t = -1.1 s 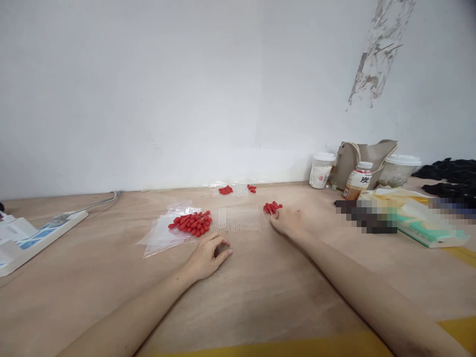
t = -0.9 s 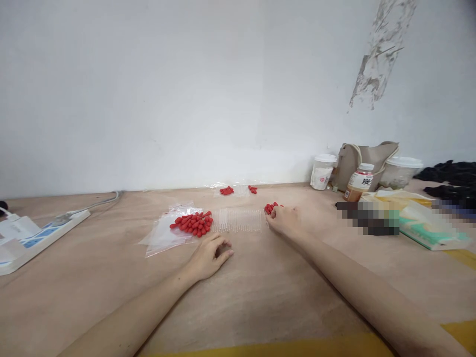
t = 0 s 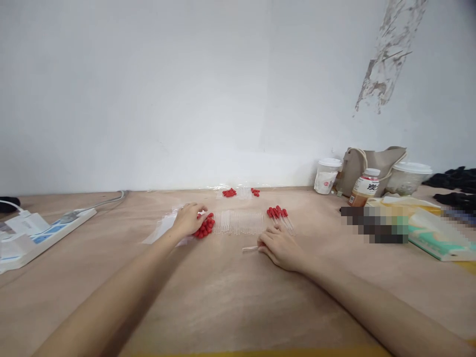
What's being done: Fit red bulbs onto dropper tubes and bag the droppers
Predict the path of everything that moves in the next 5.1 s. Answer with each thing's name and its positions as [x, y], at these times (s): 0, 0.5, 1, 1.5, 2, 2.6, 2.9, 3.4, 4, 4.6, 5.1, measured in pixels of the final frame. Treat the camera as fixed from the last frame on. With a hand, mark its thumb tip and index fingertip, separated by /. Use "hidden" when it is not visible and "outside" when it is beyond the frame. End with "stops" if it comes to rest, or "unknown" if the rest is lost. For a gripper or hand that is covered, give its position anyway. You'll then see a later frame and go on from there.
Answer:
clear dropper tube: [252, 249] [253, 243] [253, 240] [248, 245] [248, 249] [247, 251] [246, 253] [245, 247] [268, 219] stops
red rubber bulb: hidden [212, 204] [228, 239] [233, 245] [236, 253] [235, 254] [234, 253] [236, 246] [265, 210] stops
left hand: [207, 214]/[207, 214] [213, 209]/[214, 205] [228, 245]/[228, 244] [235, 250]/[237, 242] [238, 254]/[239, 255] [238, 256]/[238, 256] [239, 255]/[239, 255] [236, 250]/[240, 249] [237, 258]/[244, 257] stops
right hand: [261, 246]/[263, 248] [262, 244]/[258, 244] [262, 242]/[257, 244] [258, 247]/[254, 248] [261, 246]/[250, 248] [258, 248]/[253, 253] [256, 250]/[253, 255] [251, 251]/[250, 255] [269, 216]/[273, 226] [268, 216]/[273, 222] [268, 220]/[269, 224]

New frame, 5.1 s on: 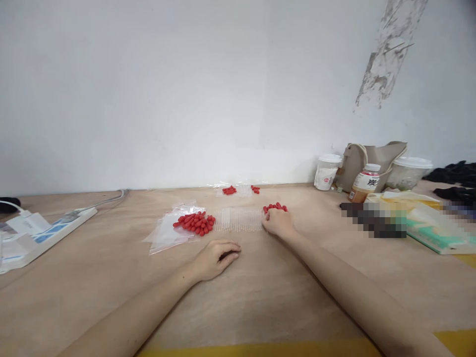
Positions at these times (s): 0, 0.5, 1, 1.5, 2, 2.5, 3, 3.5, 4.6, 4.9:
clear dropper tube: hidden hidden [254, 238] [254, 236] [258, 238] [255, 242] [253, 243] [252, 245] [250, 247] [272, 220]
red rubber bulb: hidden hidden hidden [189, 216] [235, 244] [237, 241] [239, 244] [241, 248] [238, 248] [265, 210]
left hand: [238, 255]/[245, 252] [237, 255]/[244, 253] [201, 216]/[201, 212] [196, 213]/[193, 216] [234, 250]/[235, 245] [239, 242]/[240, 242] [242, 246]/[243, 247] [245, 251]/[244, 253] [242, 250]/[243, 245] [237, 250]/[241, 240]

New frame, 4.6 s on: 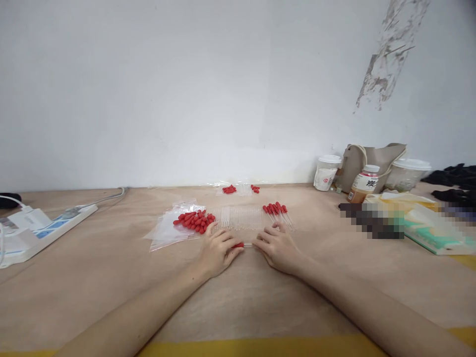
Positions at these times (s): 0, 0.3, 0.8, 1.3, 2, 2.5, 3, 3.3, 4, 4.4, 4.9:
clear dropper tube: [249, 245] [272, 219] [265, 216] hidden hidden [265, 217] stops
red rubber bulb: [238, 245] [265, 209] stops
clear dropper tube: hidden hidden hidden hidden [259, 213] [252, 242] [251, 240] [257, 234] [253, 239] [250, 242] [249, 245]
red rubber bulb: hidden hidden hidden hidden hidden hidden [212, 213] [231, 241] [236, 241] [236, 243] [236, 246]
left hand: [241, 248]/[243, 243] [236, 248]/[240, 238] [237, 261]/[248, 244] unknown
right hand: [260, 244]/[257, 247] [277, 222]/[279, 231] [264, 212]/[270, 220] [264, 214]/[266, 218] [263, 217]/[265, 220] [258, 246]/[261, 240] [255, 240]/[259, 241] [263, 235]/[264, 238] [261, 240]/[257, 242] [256, 242]/[251, 244] [255, 243]/[250, 246]

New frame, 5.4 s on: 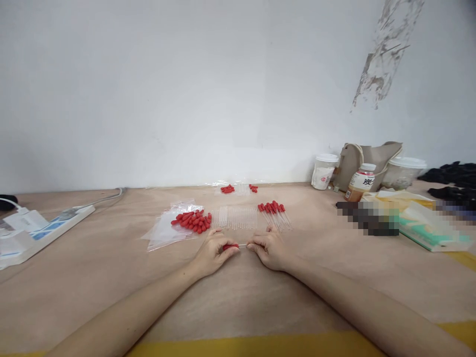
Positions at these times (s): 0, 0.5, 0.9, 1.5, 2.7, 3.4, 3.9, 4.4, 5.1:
clear dropper tube: [245, 245] [244, 249] [245, 248] [268, 215] hidden hidden hidden hidden hidden
red rubber bulb: [232, 246] [231, 251] [232, 249] [263, 205] hidden hidden hidden hidden hidden
clear dropper tube: hidden hidden hidden hidden [256, 217] [247, 243] [249, 241] [248, 235] [247, 242]
red rubber bulb: hidden hidden hidden hidden hidden hidden [226, 228] [230, 241] [234, 243]
left hand: [238, 249]/[239, 250] [239, 252]/[237, 254] [240, 254]/[236, 253] [233, 248]/[234, 238] [233, 247]/[234, 244] [215, 214]/[206, 216] [225, 227]/[223, 227] [235, 243]/[236, 242] [238, 243]/[239, 247]
right hand: [250, 244]/[248, 249] [246, 248]/[244, 253] [250, 247]/[250, 249] [271, 212]/[274, 221] [259, 218]/[259, 217] [258, 244]/[260, 243] [255, 241]/[259, 242] [255, 237]/[251, 238] [253, 241]/[249, 244]

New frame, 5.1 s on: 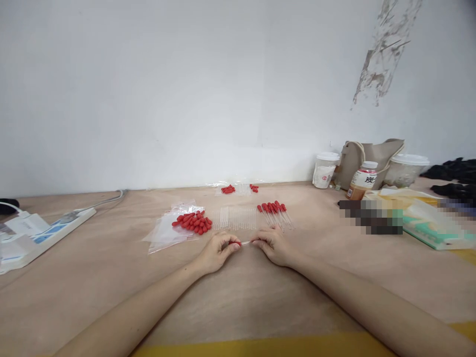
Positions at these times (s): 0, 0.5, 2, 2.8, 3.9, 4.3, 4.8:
clear dropper tube: [248, 242] [248, 244] [276, 216] [271, 216] hidden hidden hidden
red rubber bulb: [236, 244] [234, 245] [270, 206] [266, 207] hidden hidden hidden
clear dropper tube: hidden hidden hidden hidden [253, 211] [258, 228] [257, 231]
left hand: [240, 244]/[241, 248] [241, 248]/[241, 250] [232, 245]/[235, 233] [232, 246]/[235, 243] [221, 233]/[220, 234] [172, 221]/[172, 216] [179, 216]/[181, 213]
right hand: [255, 241]/[250, 244] [254, 244]/[253, 249] [277, 211]/[279, 219] [270, 214]/[274, 221] [258, 215]/[260, 220] [267, 232]/[261, 228] [265, 235]/[260, 233]

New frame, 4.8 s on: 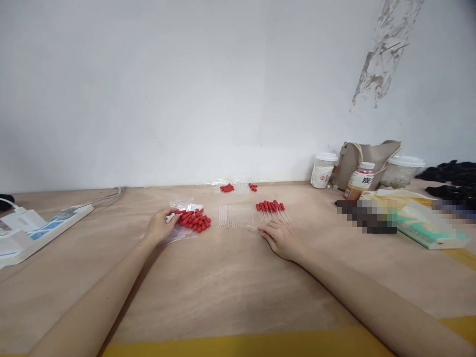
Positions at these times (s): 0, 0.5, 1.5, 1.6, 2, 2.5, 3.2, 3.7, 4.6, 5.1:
clear dropper tube: [256, 229] [257, 232] [248, 239] [248, 240] [248, 242] [246, 245] [263, 215] hidden hidden hidden
red rubber bulb: [177, 212] [233, 240] [235, 240] [236, 242] [235, 245] [233, 248] [258, 206] stops
clear dropper tube: hidden hidden hidden hidden hidden hidden hidden hidden [251, 214] [249, 240]
left hand: [178, 214]/[180, 211] [228, 242]/[234, 237] [238, 242]/[241, 244] [238, 243]/[242, 246] [240, 247]/[243, 250] [240, 250]/[241, 251] [234, 250]/[227, 255] [233, 250]/[240, 241] [231, 245]/[235, 241] [198, 204]/[190, 207]
right hand: [264, 233]/[259, 232] [264, 234]/[261, 236] [257, 240]/[253, 242] [257, 240]/[252, 242] [257, 240]/[251, 243] [251, 244]/[250, 249] [263, 212]/[267, 223] [257, 210]/[261, 217] [254, 216]/[257, 220] [256, 243]/[261, 240]

